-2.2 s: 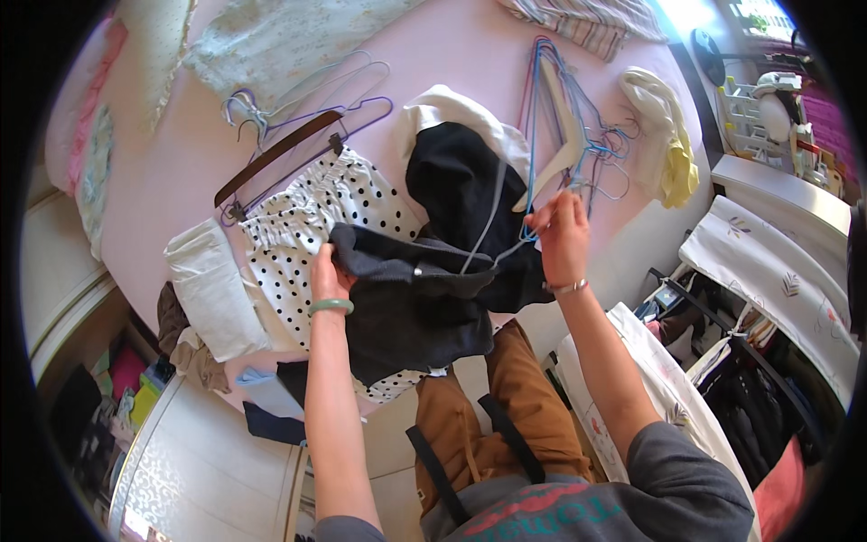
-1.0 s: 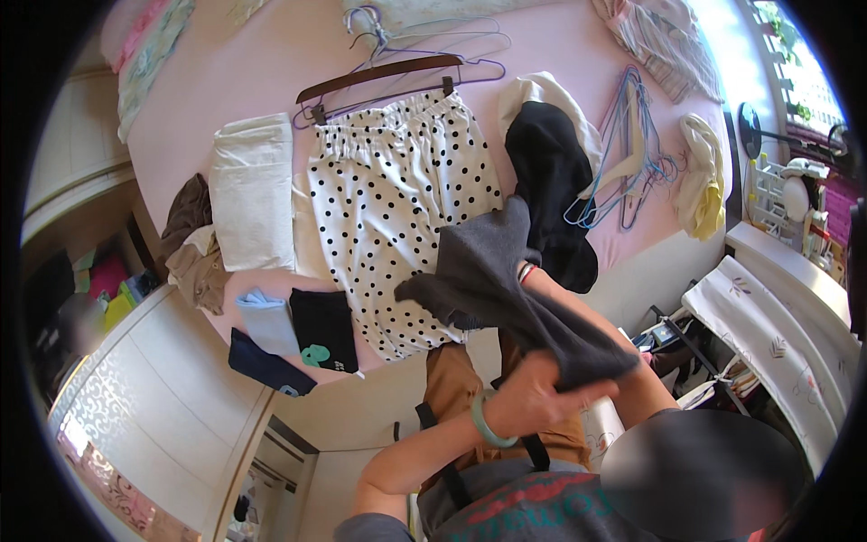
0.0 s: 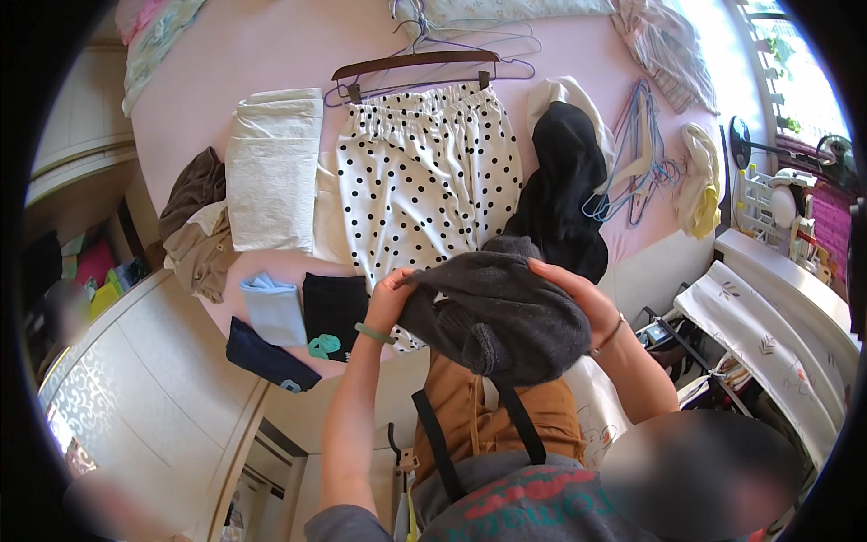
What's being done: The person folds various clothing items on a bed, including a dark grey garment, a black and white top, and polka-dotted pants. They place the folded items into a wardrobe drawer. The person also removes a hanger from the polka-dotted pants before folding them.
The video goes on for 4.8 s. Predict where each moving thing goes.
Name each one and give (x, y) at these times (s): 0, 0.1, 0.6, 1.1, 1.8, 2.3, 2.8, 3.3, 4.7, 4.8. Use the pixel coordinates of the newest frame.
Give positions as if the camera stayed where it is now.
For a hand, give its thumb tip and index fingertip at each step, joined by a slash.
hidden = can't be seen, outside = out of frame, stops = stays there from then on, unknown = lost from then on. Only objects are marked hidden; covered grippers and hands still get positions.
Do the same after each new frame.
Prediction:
dark grey garment: (499, 314) (502, 324) (491, 271) (484, 317) (485, 335) (558, 340) (569, 423) (565, 540) (541, 529) (547, 485)
left hand: (414, 280)/(421, 275) (395, 268)/(405, 263) (482, 332)/(483, 319) (497, 404)/(498, 399) (425, 422)/(438, 414) (386, 436)/(385, 439) (237, 473)/(203, 501) unknown
right hand: (536, 266)/(505, 276) (570, 264)/(527, 272) (528, 321)/(525, 311) (483, 233)/(474, 260) (578, 290)/(590, 287) (704, 259)/(710, 213) (778, 247)/(765, 205) (774, 394)/(792, 344) (725, 431)/(756, 392) (746, 371)/(758, 337)

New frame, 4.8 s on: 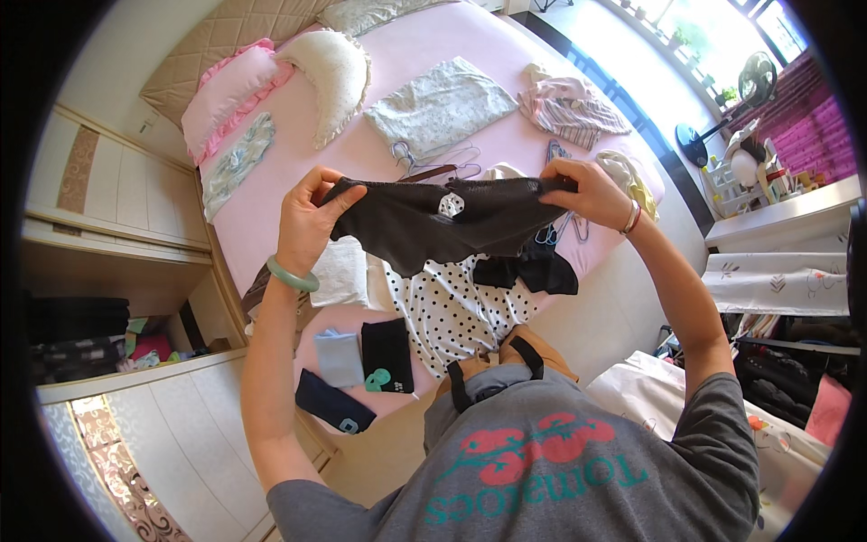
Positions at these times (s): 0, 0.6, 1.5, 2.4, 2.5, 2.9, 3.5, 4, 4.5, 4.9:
dark grey garment: (433, 226) (414, 210) (430, 214) (431, 255) (425, 286) (455, 284) (485, 215) (517, 216) (446, 280) (467, 287)
left hand: (360, 189)/(346, 192) (326, 165)/(313, 162) (334, 190)/(329, 181) (276, 192)/(262, 173) (280, 194)/(265, 164) (415, 219)/(418, 178) (472, 270)/(444, 196) (439, 234)/(451, 228) (405, 255)/(428, 254) (419, 295)/(409, 282)
right hand: (547, 201)/(547, 188) (539, 198)/(515, 174) (556, 165)/(553, 131) (575, 309)/(575, 323) (559, 325)/(562, 345) (453, 226)/(446, 199) (511, 195)/(518, 173) (579, 153)/(582, 157) (498, 249)/(471, 257) (500, 277)/(506, 246)

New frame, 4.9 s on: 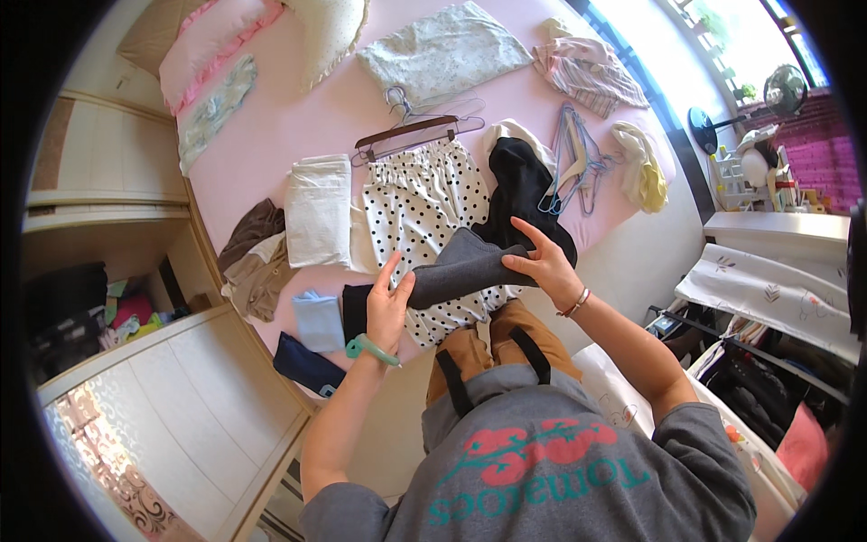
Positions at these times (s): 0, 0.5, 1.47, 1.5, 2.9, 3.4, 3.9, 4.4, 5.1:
dark grey garment: (465, 268) (412, 225) (435, 248) (436, 244) (369, 267) (309, 230) (314, 222) stops
wooden clip hanger: (406, 130) (406, 130) (406, 130) (406, 130) (406, 130) (406, 130) (406, 130) (413, 151) (405, 165)
left hand: (409, 274)/(399, 256) (356, 221)/(355, 207) (429, 301)/(433, 296) (424, 296)/(428, 291) (351, 289)/(359, 287) (328, 239)/(295, 241) (341, 259)/(329, 251) (427, 285)/(425, 281) (383, 211)/(384, 214)
right hand: (504, 261)/(512, 223) (466, 219)/(440, 185) (491, 269)/(483, 259) (486, 264)/(479, 253) (377, 233)/(386, 228) (317, 229)/(300, 214) (368, 183)/(365, 176) (441, 125)/(446, 111) (442, 137)/(442, 144)

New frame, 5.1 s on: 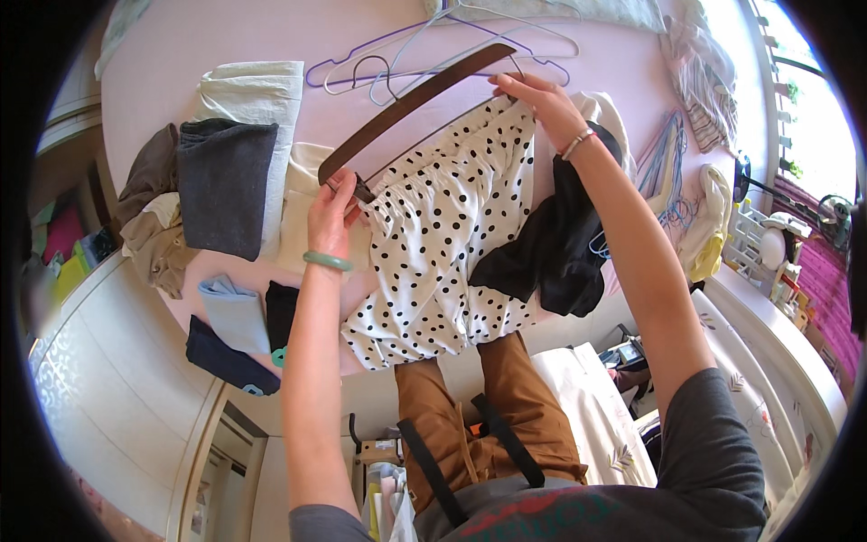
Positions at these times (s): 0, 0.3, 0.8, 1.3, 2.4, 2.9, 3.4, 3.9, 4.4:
wooden clip hanger: (413, 100) (425, 80) (449, 29) (435, 41) (664, 62) (683, 195) (691, 194) stops
bunch of purple and pale wire hangers: (440, 47) (440, 47) (440, 47) (440, 47) (629, 118) (650, 222) (661, 206) stops
white polka-dot pants: (440, 230) (439, 228) (458, 205) stops
black and white top: (562, 237) (562, 237) (562, 237) (562, 237) (562, 237) (603, 200) (598, 211) (519, 213) (512, 271)
left hand: (350, 175)/(350, 174) (328, 141)/(328, 132) (343, 64)/(344, 61) (430, 100)/(437, 101) (605, 64)/(600, 55) (557, 188)/(541, 171) (521, 196)/(514, 192) (413, 205)/(408, 186) (472, 310)/(450, 274)
right hand: (504, 76)/(492, 84) (537, 88)/(525, 95) (550, 44)/(533, 51) (494, 22)/outside (658, 89)/(658, 68) (667, 223)/(661, 221) (634, 202)/(644, 190) (551, 168)/(568, 158) (438, 335)/(448, 319)

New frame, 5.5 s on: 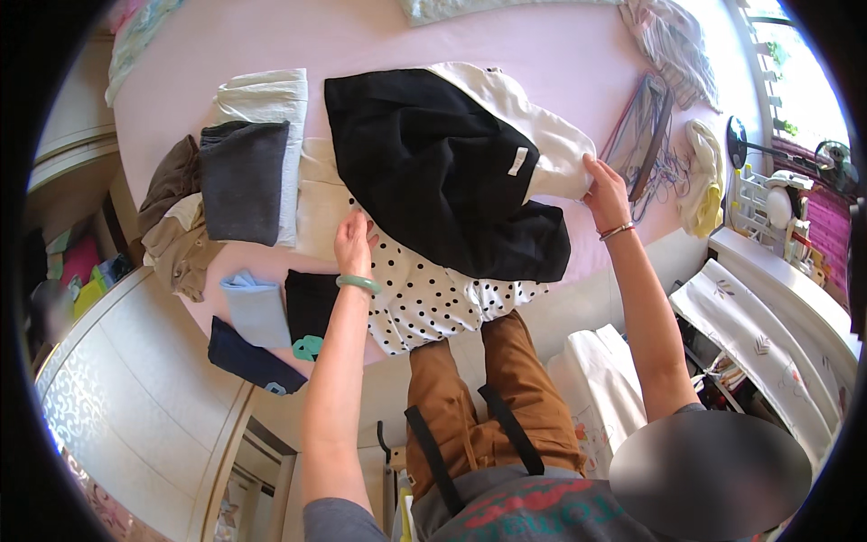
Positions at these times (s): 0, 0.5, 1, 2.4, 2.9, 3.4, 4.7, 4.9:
black and white top: (454, 169) (459, 163) (503, 199) (541, 426) (441, 419) (423, 313) (421, 221) (421, 222)
left hand: (359, 211)/(358, 209) (336, 201)/(353, 199) (293, 168)/(308, 165) unknown
right hand: (586, 155)/(575, 155) (612, 159)/(599, 155) (721, 170)/(703, 160) (785, 255)/(780, 232) (675, 379)/(679, 355) (620, 243)/(622, 242) (511, 269)/(497, 252) (515, 265)/(509, 257)

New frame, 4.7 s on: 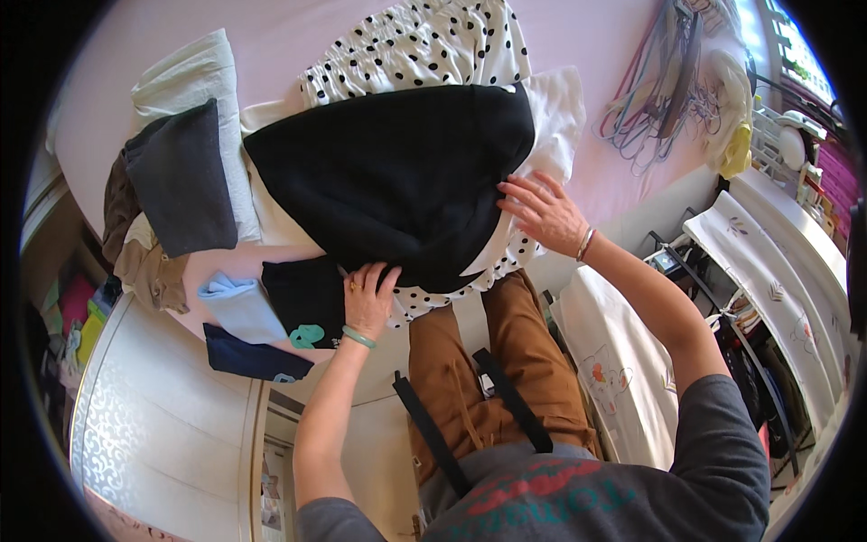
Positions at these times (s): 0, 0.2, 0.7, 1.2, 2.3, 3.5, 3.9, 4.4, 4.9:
black and white top: (406, 176) (406, 179) (408, 180) (408, 181) (405, 199) (429, 113) (435, 113) (426, 119) (429, 129)
left hand: (388, 289)/(396, 269) (377, 292)/(384, 281) (310, 246)/(315, 234) (295, 132)/(286, 128) (266, 178)/(246, 175) (352, 271)/(353, 256) (314, 51)/(297, 50) (259, 219)/(257, 201) (307, 248)/(306, 240)
right hand: (521, 221)/(504, 204) (526, 216)/(519, 208) (525, 206)/(498, 184) (524, 121)/(540, 133) (540, 152)/(554, 126) (554, 193)/(531, 180) (507, 41)/(520, 10) (561, 158)/(564, 156) (536, 202)/(528, 196)

